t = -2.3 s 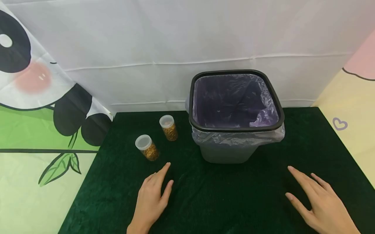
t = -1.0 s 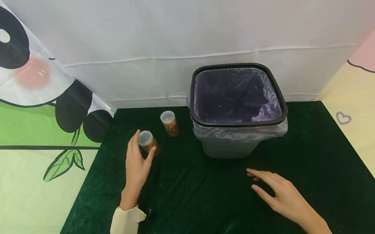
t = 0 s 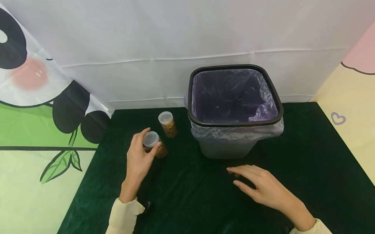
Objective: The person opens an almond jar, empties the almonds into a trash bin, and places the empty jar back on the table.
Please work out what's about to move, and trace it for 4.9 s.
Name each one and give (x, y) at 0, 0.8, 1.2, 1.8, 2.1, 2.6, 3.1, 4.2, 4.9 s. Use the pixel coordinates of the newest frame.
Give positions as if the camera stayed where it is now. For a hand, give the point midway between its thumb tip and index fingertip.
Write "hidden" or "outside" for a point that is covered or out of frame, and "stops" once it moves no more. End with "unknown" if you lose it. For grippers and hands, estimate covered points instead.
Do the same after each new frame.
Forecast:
clear plastic almond jar: (156, 146) (180, 160) (197, 170) (216, 171) (221, 170) (225, 172) (226, 175) (220, 171) (223, 171)
translucent round jar lid: (151, 138) (171, 154) (187, 163) (202, 167) (205, 167) (208, 167) (207, 169) (203, 166) (204, 164)
left hand: (149, 136) (174, 151) (191, 163) (205, 168) (207, 169) (210, 167) (209, 169) (205, 161) (206, 159)
right hand: (225, 176) (217, 172) (217, 170) (217, 169) (217, 169) (218, 173) (218, 174) (213, 172) (213, 170)

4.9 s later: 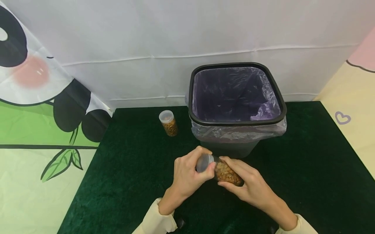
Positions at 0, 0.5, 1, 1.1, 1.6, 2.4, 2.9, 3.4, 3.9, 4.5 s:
clear plastic almond jar: (224, 171) (224, 173) (230, 182) (232, 184) (234, 195) (227, 184) (227, 185) (232, 190) (230, 182) (233, 175)
translucent round jar lid: (205, 164) (204, 163) (211, 174) (213, 176) (217, 185) (210, 178) (210, 178) (214, 183) (212, 175) (213, 170)
left hand: (207, 159) (206, 157) (214, 169) (217, 172) (221, 184) (210, 174) (211, 172) (215, 179) (213, 171) (217, 168)
right hand: (214, 170) (214, 172) (218, 180) (219, 182) (222, 194) (214, 183) (215, 183) (220, 186) (218, 181) (222, 175)

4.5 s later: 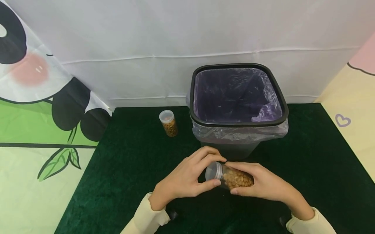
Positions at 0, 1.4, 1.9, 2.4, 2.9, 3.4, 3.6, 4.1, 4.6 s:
left hand: (218, 170) (211, 167) stops

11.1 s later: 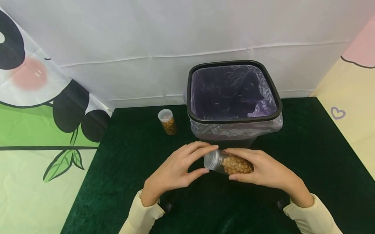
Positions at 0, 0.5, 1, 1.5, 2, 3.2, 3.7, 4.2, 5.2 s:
translucent round jar lid: (212, 159) (212, 159) (212, 159) (211, 158) (212, 158) (207, 160) (205, 162) (210, 174) (204, 176)
left hand: (207, 159) (208, 159) (207, 159) (207, 158) (207, 158) (203, 159) (201, 162) (204, 174) (198, 176)

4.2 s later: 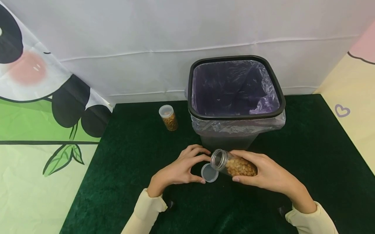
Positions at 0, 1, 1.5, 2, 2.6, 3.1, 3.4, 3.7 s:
clear plastic almond jar: (234, 164) (236, 165) (250, 161) (271, 151) (296, 130) (303, 108) (304, 94) (302, 88)
left hand: (204, 171) (198, 173) (194, 163) (183, 129) (182, 95) (185, 95) stops
right hand: (225, 165) (227, 165) (241, 162) (263, 153) (286, 134) (292, 109) (293, 94) (292, 89)

